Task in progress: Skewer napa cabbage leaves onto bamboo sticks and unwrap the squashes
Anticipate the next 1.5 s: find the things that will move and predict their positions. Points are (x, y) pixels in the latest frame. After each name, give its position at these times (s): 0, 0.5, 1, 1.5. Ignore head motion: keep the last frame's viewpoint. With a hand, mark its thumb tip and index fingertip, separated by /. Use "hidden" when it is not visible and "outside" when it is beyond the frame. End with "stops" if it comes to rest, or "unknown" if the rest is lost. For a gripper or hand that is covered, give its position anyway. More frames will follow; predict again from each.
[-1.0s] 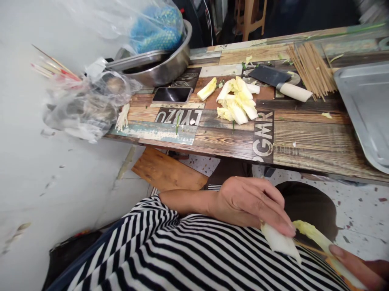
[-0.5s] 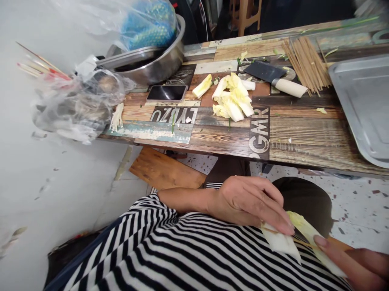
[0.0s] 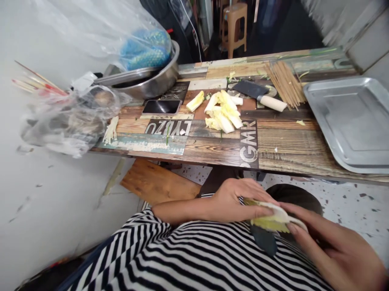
bamboo skewer with cabbage leaves: (284, 218) (301, 177) (303, 178) (295, 187)
broad napa cabbage leaf: (269, 218) (297, 171) (295, 171) (290, 180)
left hand: (275, 215)/(279, 210) (232, 136)/(238, 129) (226, 132)/(231, 129) (235, 124)/(246, 124)
right hand: (290, 226)/(279, 207) (316, 199)/(325, 187) (320, 197)/(330, 189) (310, 209)/(309, 189)

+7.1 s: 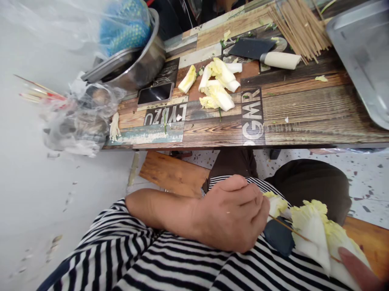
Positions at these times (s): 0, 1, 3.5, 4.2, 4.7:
bamboo skewer with cabbage leaves: hidden hidden hidden (301, 125) (277, 129)
broad napa cabbage leaf: hidden hidden hidden (296, 117) (274, 125)
short napa cabbage leaf: (275, 205) hidden hidden (293, 100) (261, 120)
left hand: (262, 214)/(265, 202) (287, 184)/(273, 118) (179, 82)/(184, 69) (220, 103)/(228, 101) (219, 92)/(227, 89)

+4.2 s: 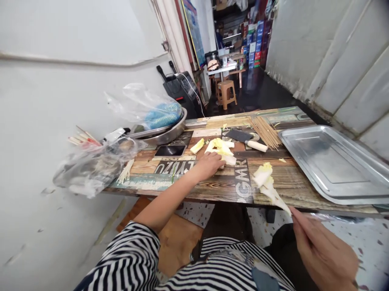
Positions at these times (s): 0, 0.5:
bamboo skewer with cabbage leaves: (271, 191) (259, 191)
broad napa cabbage leaf: (267, 185) (256, 188)
short napa cabbage leaf: (263, 174) (247, 183)
right hand: (296, 224)/(292, 206) (273, 212)/(273, 201)

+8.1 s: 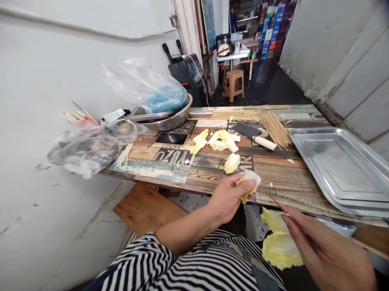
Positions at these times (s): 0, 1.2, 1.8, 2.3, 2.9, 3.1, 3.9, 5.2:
bamboo skewer with cabbage leaves: (284, 238) (290, 250) (289, 249) (278, 228) (281, 179) (275, 183) stops
broad napa cabbage leaf: (275, 221) (279, 230) (277, 229) (272, 215) (280, 174) (273, 178) stops
narrow napa cabbage leaf: (249, 184) (260, 193) (262, 194) (263, 196) (266, 165) (262, 168) (264, 169) (266, 167)
left hand: (260, 182)/(257, 184) (264, 189)/(266, 201) (265, 195)/(275, 195) (266, 193)/(271, 196) (248, 190)/(259, 177) (261, 204)/(264, 185) (274, 214)/(274, 185) (274, 208)/(264, 178)
right hand: (289, 222)/(280, 206) (296, 231)/(286, 213) (295, 227)/(285, 213) (287, 224)/(283, 199) (298, 207)/(292, 192) (288, 211)/(279, 194) (299, 230)/(282, 206) (295, 230)/(277, 203)

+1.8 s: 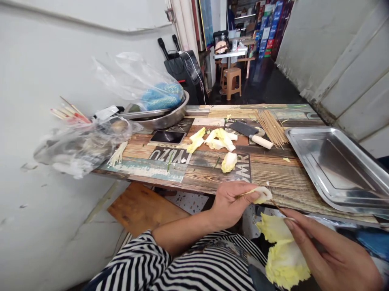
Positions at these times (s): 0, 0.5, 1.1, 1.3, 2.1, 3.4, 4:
bamboo skewer with cabbage leaves: (286, 249) (275, 228) (278, 179) (272, 183) (275, 185) (274, 184) (271, 182)
broad napa cabbage leaf: (274, 229) (269, 215) (277, 174) (270, 178) (270, 179) (271, 178) (269, 176)
narrow napa cabbage leaf: (260, 195) (261, 196) (264, 164) (259, 168) stops
left hand: (263, 196)/(272, 195) (263, 193)/(268, 196) (245, 190)/(257, 177) (258, 204)/(262, 184) (271, 214)/(271, 185) (271, 208)/(261, 177) (270, 206)/(257, 175)
right hand: (292, 227)/(282, 213) (284, 223)/(280, 199) (294, 206)/(289, 191) (285, 210)/(276, 194) (295, 229)/(279, 205) (291, 229)/(274, 203) (285, 220)/(270, 200)

